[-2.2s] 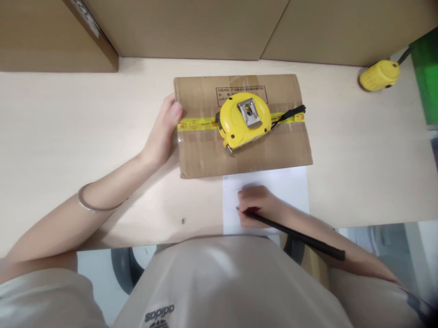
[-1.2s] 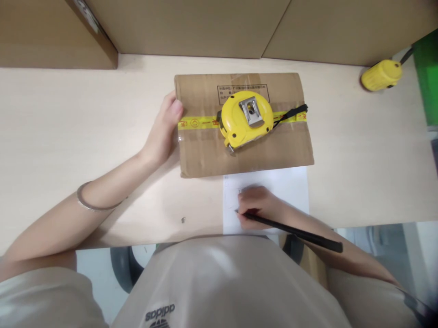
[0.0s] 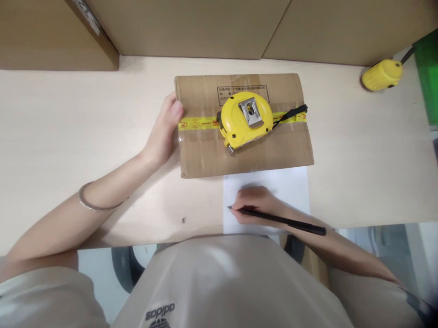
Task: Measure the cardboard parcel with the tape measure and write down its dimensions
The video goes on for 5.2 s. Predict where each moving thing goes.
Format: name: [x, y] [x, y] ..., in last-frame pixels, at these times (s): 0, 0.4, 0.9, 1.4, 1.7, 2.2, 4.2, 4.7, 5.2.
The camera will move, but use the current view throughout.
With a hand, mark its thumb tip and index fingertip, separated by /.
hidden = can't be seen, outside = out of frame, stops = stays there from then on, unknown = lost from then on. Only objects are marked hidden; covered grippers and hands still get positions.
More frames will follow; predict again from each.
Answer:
yellow tape measure with black strap: [246, 120] [246, 120] [246, 120] [246, 120] [244, 125] [227, 103] [274, 20] [288, 134] [330, 118]
black pen: [277, 219] [280, 219] [248, 212] stops
left hand: [178, 108]/[195, 94] [178, 103]/[194, 97] [179, 106]/[192, 89] [172, 101]/[193, 96] [155, 95]/[194, 94] [178, 114]/[190, 99] [265, 215]/[274, 171] [268, 237]/[276, 181] [174, 80]/[190, 97]
right hand: [235, 209]/[242, 216] [238, 209]/[246, 216] [281, 200]/[273, 203] [254, 127]/[249, 70] [239, 148]/[235, 83] [221, 122]/[222, 103] [284, 33]/[251, 31] [290, 117]/[287, 98] [330, 115]/[324, 122]

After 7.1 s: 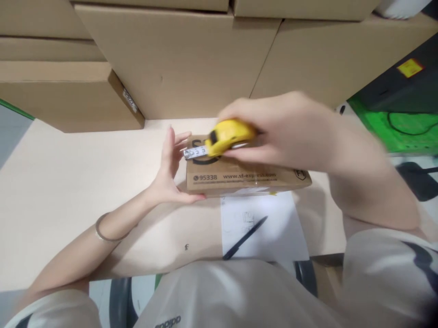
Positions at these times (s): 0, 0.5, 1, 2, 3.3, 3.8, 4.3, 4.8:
yellow tape measure with black strap: [231, 138] [261, 113] [228, 159] stops
black pen: [246, 238] [246, 238] [246, 238] [274, 231] [270, 229] [272, 228] [241, 234] [234, 224]
cardboard parcel with yellow tape: [245, 167] [237, 168] [231, 169] stops
left hand: [204, 207]/[171, 132] [188, 139]/[199, 139] unknown
right hand: [236, 152]/[225, 136] [255, 103]/[236, 89] [241, 177]/[243, 171] [239, 228]/[242, 232] [241, 228]/[246, 233] [239, 228]/[244, 232] [260, 218]/[256, 221] [237, 174]/[242, 152]

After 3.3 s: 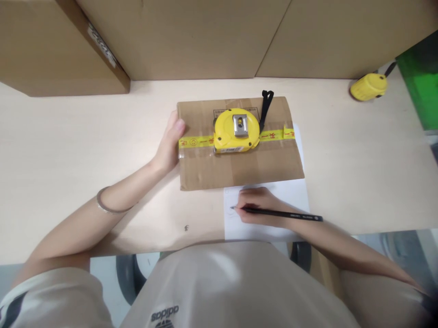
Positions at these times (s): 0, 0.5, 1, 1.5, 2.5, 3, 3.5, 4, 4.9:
yellow tape measure with black strap: [236, 130] [236, 130] [236, 130] [236, 130] [207, 130] [189, 130] [282, 178] [279, 70] [260, 50]
black pen: [277, 213] [278, 212] [243, 216] [239, 210] stops
left hand: [182, 117]/[193, 113] [183, 118]/[193, 113] [184, 119]/[194, 113] [185, 123]/[190, 107] [186, 135]/[197, 116] [156, 104]/[197, 112] [241, 211]/[243, 179] [244, 213]/[260, 187] [243, 208]/[265, 182]
right hand: [243, 211]/[249, 216] [241, 210]/[247, 214] [265, 200]/[261, 203] [247, 150]/[255, 120] unknown

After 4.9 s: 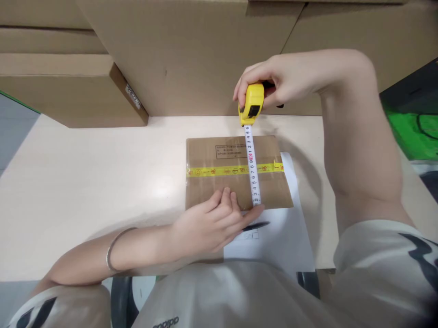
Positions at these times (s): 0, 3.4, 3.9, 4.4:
yellow tape measure with black strap: [252, 104] [262, 144] [236, 153] [236, 153]
cardboard parcel with yellow tape: [237, 172] [240, 184] [235, 176] [235, 171]
left hand: [241, 232]/[260, 208] [195, 143]/[207, 145] [194, 147]/[198, 148] [195, 148]/[193, 150]
right hand: [257, 103]/[243, 99] [243, 152]/[238, 122] [261, 213]/[270, 209] [274, 221]/[269, 231]

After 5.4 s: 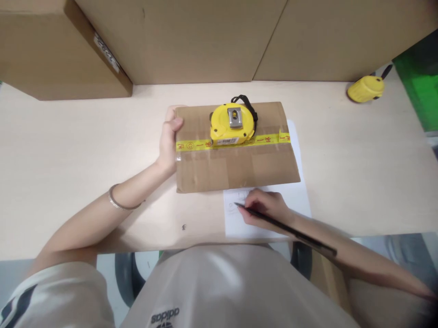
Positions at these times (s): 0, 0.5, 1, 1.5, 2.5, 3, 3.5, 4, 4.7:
black pen: [286, 229] [272, 222] [270, 215] [269, 214] [271, 225] stops
left hand: [179, 115]/[185, 117] [181, 116]/[185, 116] [178, 106]/[186, 111] unknown
right hand: [240, 209]/[246, 210] [234, 200]/[236, 206] [233, 198]/[235, 204] [233, 198]/[235, 206] [239, 198]/[243, 206] [236, 200]/[239, 206] [238, 201]/[241, 209] [240, 200]/[244, 207] [238, 200]/[240, 206]

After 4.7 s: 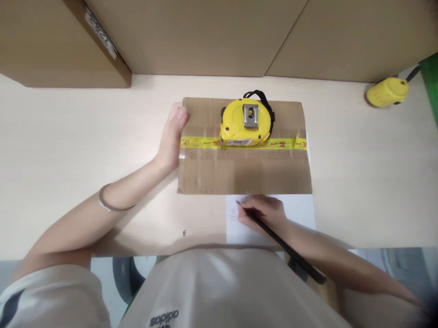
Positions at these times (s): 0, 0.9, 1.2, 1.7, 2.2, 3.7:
yellow tape measure with black strap: [246, 123] [246, 123] [246, 123] [246, 123] [246, 123] [249, 134]
black pen: [281, 241] [280, 237] [280, 243] [279, 237] [283, 244] [243, 230]
right hand: [242, 207]/[245, 214] [240, 207]/[241, 214] [241, 206]/[245, 214] [239, 207]/[241, 214] [241, 207]/[245, 215] [235, 158]/[247, 109]

